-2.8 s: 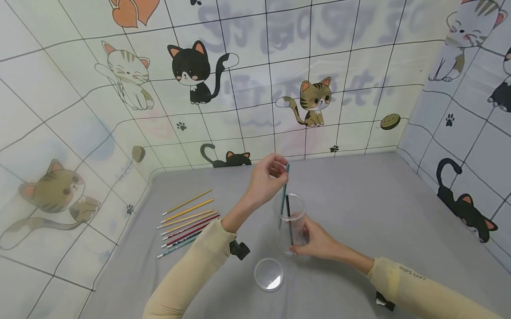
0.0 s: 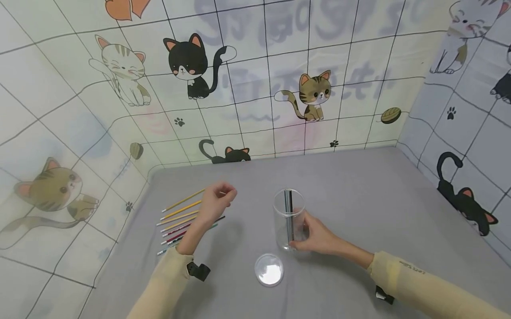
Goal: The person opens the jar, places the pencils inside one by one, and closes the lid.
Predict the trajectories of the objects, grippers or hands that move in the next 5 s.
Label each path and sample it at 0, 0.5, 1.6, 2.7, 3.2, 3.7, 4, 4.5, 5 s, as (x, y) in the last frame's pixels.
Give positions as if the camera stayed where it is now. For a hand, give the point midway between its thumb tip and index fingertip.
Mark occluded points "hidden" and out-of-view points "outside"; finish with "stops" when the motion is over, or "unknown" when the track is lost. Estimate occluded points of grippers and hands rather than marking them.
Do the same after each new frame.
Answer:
teal pencil: (172, 247) (172, 247) (172, 247) (172, 247) (181, 239) (178, 244) (179, 244) (186, 234) (200, 229)
left hand: (239, 192) (220, 201) (212, 214) (212, 222) (215, 225) (217, 229) (217, 227) (219, 212) (230, 196)

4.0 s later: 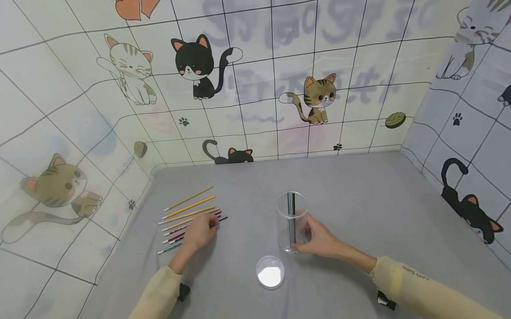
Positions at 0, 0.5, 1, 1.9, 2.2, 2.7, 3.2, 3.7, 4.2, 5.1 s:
teal pencil: (184, 242) (192, 232) (209, 226) (246, 197) (258, 187) (283, 173) (298, 167) (297, 179) (292, 188) (288, 208)
left hand: (219, 227) (221, 213) (234, 196) (262, 163) (274, 153) (298, 136) (313, 131) (313, 149) (305, 161) (293, 179)

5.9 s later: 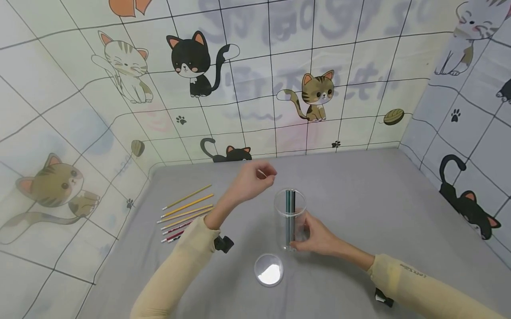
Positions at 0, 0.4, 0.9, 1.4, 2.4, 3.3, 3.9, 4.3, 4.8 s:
dark navy pencil: (175, 238) (175, 238) (175, 238) (175, 238) (175, 238) (175, 238) (175, 238) (194, 213) (193, 202)
left hand: (277, 177) (253, 190) (231, 203) (225, 206) (226, 210) (226, 212) stops

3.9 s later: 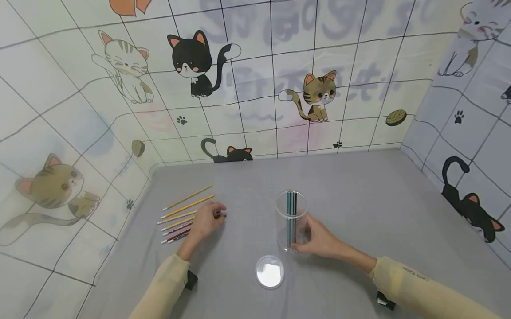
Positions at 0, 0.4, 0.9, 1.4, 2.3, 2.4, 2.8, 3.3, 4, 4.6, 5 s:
dark navy pencil: (196, 229) (196, 221) (195, 216) (197, 223) (198, 222) (201, 219) (212, 203) (232, 189) (266, 167) (293, 164) (296, 179)
left hand: (227, 215) (226, 215) (227, 216) (227, 219) (224, 206) (223, 202) (229, 186) (246, 167) (281, 138) (308, 135) (313, 155)

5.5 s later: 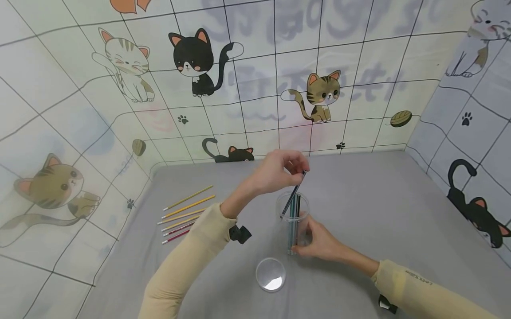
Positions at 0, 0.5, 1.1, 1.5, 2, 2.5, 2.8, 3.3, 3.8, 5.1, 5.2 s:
dark navy pencil: (293, 195) (290, 206) (291, 218) (286, 222) stops
red pencil: (177, 236) (177, 236) (177, 236) (177, 236) (177, 236) (177, 236) (177, 236) (177, 236) (177, 236) (189, 228) (189, 228)
left hand: (306, 175) (302, 183) (301, 190) (286, 182) (233, 198) (217, 209) (214, 211) (215, 214) (220, 215) (219, 220) (219, 220)

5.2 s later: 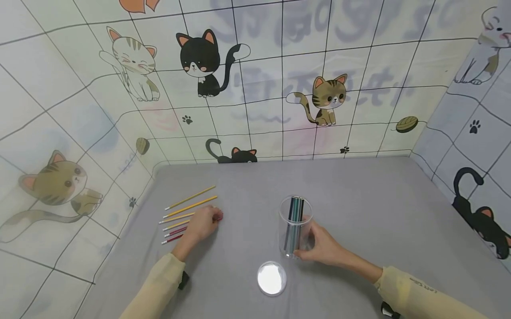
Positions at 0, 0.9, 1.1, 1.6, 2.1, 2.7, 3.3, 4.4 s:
red pencil: (192, 229) (213, 221) (228, 215) (258, 196) (296, 182) (304, 178) (303, 191) (294, 203)

